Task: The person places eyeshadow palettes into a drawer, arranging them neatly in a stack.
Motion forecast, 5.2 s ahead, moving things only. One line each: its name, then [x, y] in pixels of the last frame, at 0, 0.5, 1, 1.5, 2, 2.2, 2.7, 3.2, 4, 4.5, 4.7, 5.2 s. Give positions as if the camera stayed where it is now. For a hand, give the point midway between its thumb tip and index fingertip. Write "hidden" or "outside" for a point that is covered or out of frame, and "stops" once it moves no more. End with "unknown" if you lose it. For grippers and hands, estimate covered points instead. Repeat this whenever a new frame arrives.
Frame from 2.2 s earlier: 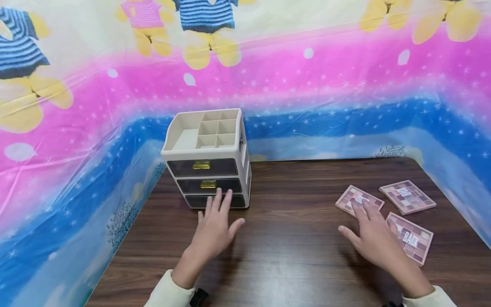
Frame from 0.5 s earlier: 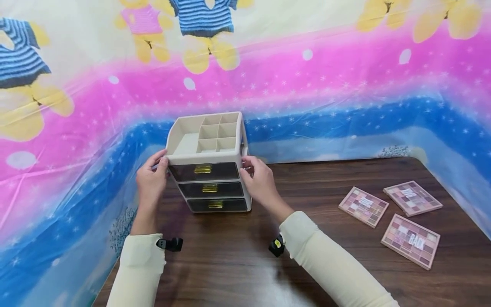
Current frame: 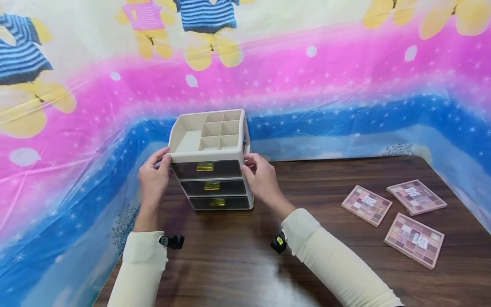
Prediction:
cream three-drawer makeup organizer: [213, 160] [218, 160] [240, 158] [266, 155] [286, 154] [293, 154] [298, 153] stops
smoky clear drawer with gold handle: [206, 169] [214, 169] [238, 165] [265, 161] [286, 160] [293, 160] [299, 159] [299, 159] [300, 159] [300, 167] [301, 172] [302, 183]
left hand: [168, 150] [175, 149] [199, 146] [225, 144] [245, 142] [252, 142] [258, 141] stops
right hand: [239, 161] [246, 159] [269, 156] [297, 153] [318, 152] [325, 151] [331, 152] [309, 156] [287, 156] [287, 167] [288, 175] [291, 194]

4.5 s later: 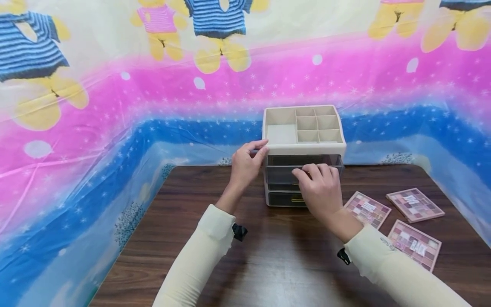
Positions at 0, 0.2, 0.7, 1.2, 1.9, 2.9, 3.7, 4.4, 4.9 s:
smoky clear drawer with gold handle: [304, 170] [304, 174] [306, 185] stops
pink eyeshadow palette: [414, 246] [414, 246] [414, 246] [414, 246] [414, 246] [413, 247] [394, 206] [335, 178] [316, 172]
right hand: [291, 169] [292, 176] [295, 195] [331, 192] [375, 218] [391, 236] [373, 202] [323, 180] [303, 174]

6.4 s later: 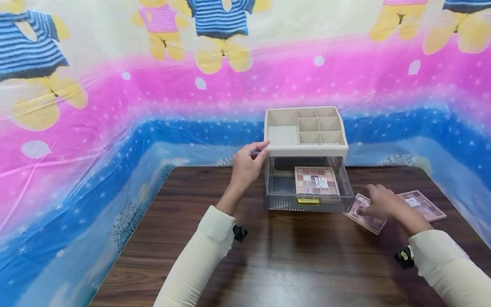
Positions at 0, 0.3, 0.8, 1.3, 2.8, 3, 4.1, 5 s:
pink eyeshadow palette with white label: [367, 214] [367, 214] [367, 213] [368, 213] [379, 168] [366, 170] [317, 182] [317, 182]
right hand: [350, 197] [349, 206] [352, 211] [351, 208] [365, 171] [354, 173] [318, 174] [374, 177]

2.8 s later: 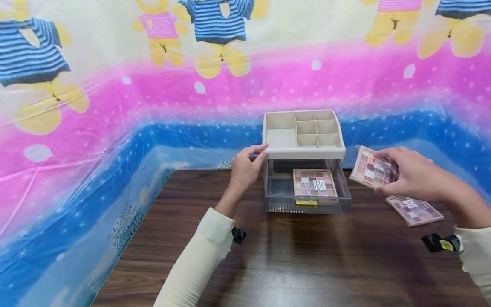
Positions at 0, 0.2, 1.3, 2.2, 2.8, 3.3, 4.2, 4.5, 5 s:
pink eyeshadow palette with white label: [375, 170] [363, 172] [315, 184] stops
pink eyeshadow palette: [415, 211] [415, 211] [415, 211] [415, 211] [413, 208] [411, 208] [405, 206] [403, 198] [396, 187]
right hand: [362, 173] [351, 174] [316, 175] [372, 179] [393, 200] [397, 203] [394, 203] [389, 197] [382, 188]

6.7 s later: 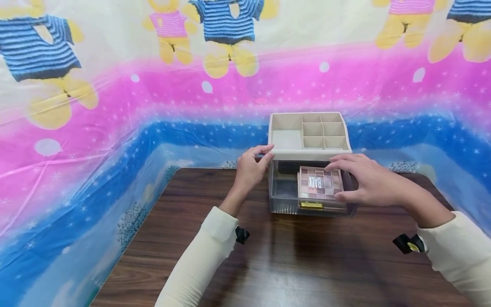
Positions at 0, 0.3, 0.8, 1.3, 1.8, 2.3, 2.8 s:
smoky clear drawer with gold handle: [311, 190] [311, 190] [311, 190] [312, 191] [312, 189] [311, 180] [310, 173]
pink eyeshadow palette: [321, 182] [322, 183] [322, 183] [322, 183] [323, 182] [321, 171] hidden
right hand: [321, 181] [323, 183] [313, 198] [299, 206] [300, 202] [300, 187] [297, 170]

